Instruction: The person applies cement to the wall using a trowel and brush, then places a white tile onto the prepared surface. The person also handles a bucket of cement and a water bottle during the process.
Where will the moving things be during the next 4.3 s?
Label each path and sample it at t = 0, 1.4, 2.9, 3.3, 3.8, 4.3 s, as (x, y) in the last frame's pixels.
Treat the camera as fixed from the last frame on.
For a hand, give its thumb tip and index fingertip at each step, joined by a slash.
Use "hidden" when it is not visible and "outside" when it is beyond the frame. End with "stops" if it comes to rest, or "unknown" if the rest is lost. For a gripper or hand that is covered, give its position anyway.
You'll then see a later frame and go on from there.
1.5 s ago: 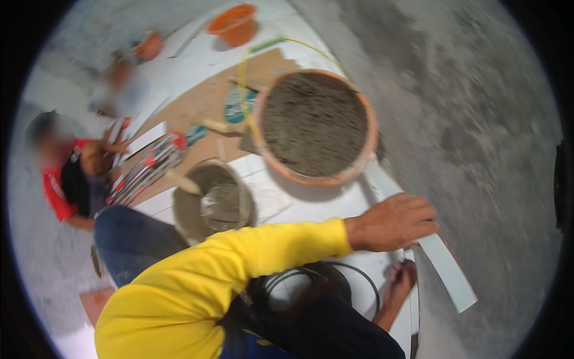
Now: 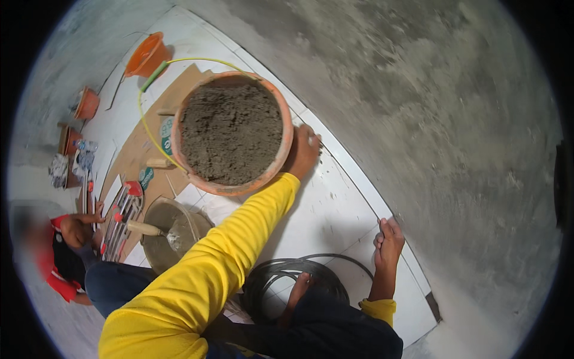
white tile strip: (348, 162) (353, 165) (357, 173) (350, 166) (336, 176) (322, 209)
white tile strip: (413, 264) (413, 264) (413, 264) (413, 264) (413, 264) (400, 247)
left hand: (317, 137)/(312, 135) (328, 142)/(317, 118) (338, 157)/(323, 128) (326, 143)/(314, 123) (315, 145)/(316, 145) (309, 178)/(309, 177)
right hand: (381, 219)/(380, 219) (387, 216)/(384, 219) (385, 215)/(380, 219) (382, 211)/(380, 216) (384, 244)/(382, 245) (426, 283)/(427, 289)

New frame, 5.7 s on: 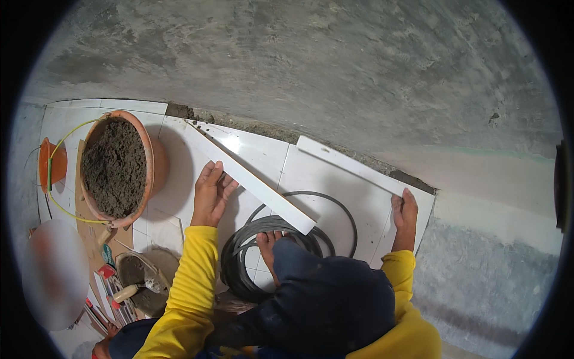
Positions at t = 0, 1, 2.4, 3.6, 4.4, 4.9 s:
white tile strip: (251, 182) (321, 203) stops
white tile strip: (352, 166) (325, 160) (348, 155) (157, 157) (43, 286) (45, 299)
left hand: (219, 164)/(219, 163) (303, 159)/(296, 157) (289, 137)/(282, 142) (88, 131)/(97, 121) (36, 241)/(38, 238) (38, 254)/(35, 245)
right hand: (405, 188)/(403, 187) (380, 185)/(376, 191) (397, 175)/(398, 176) (306, 188)/(302, 175) unknown

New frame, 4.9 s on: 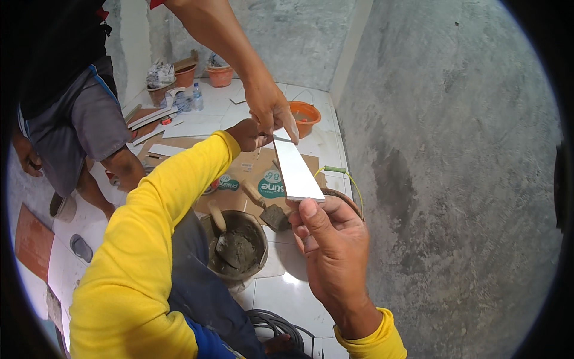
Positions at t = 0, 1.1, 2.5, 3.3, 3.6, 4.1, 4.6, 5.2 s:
white tile strip: (295, 167) (264, 127) hidden hidden hidden hidden hidden hidden
left hand: (274, 126)/(279, 121) (281, 116)/(290, 116) (320, 272)/(324, 267) (278, 292)/(292, 288) (246, 317)/(258, 311) (215, 306)/(231, 307) (221, 289)/(244, 283) (223, 291)/(248, 282)
right hand: (308, 204)/(302, 201) (299, 199)/(290, 203) outside outside (342, 345)/(348, 343) (311, 318)/(312, 309) (304, 325)/(306, 318) (337, 296)/(350, 288)

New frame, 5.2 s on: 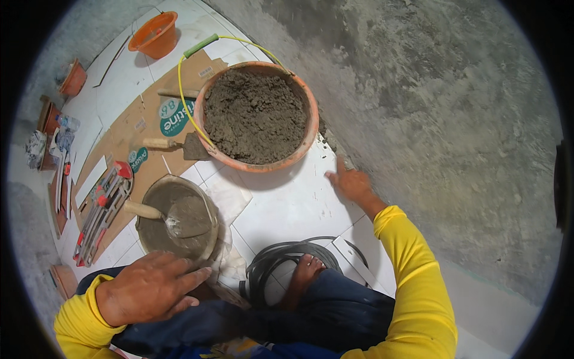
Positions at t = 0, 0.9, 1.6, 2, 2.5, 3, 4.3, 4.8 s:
left hand: (194, 307)/(206, 273) (198, 300)/(207, 271) (209, 306)/(214, 279) (218, 321)/(218, 295) (211, 304)/(207, 280) (208, 305)/(213, 279) (218, 299)/(211, 275) (264, 313)/(278, 297)
right hand: (327, 177)/(335, 157) (320, 152)/(329, 141) (318, 207)/(321, 202) (316, 217)/(321, 211) (314, 215)/(318, 210) (317, 219)/(316, 212) (317, 217)/(309, 206) (312, 218)/(305, 209)

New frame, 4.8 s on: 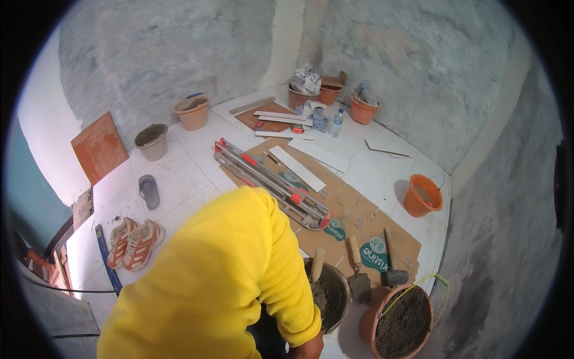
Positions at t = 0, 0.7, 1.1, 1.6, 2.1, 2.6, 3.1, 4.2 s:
left hand: outside outside outside outside outside (326, 343)/(329, 326) (262, 223)/(272, 228) (230, 182)/(222, 179)
right hand: outside outside outside outside outside outside outside (341, 341)/(348, 346)

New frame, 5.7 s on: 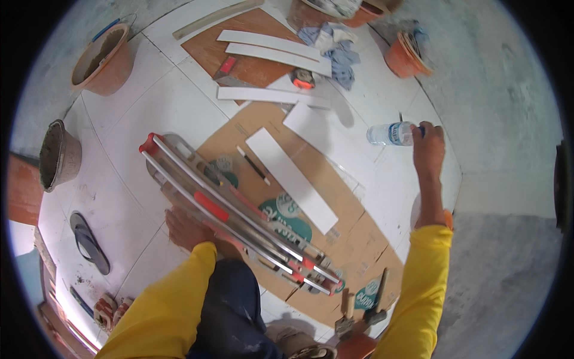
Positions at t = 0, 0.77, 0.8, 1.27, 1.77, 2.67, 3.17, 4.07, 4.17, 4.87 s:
clear plastic water bottle: (394, 135) outside outside outside outside outside hidden hidden hidden hidden
blue bottle cap: (421, 132) outside outside hidden hidden hidden hidden hidden hidden hidden
left hand: (188, 217)/(174, 208) (219, 269)/(215, 254) (240, 290)/(243, 273) outside outside outside unknown
right hand: (415, 127)/(423, 126) outside outside outside outside outside unknown

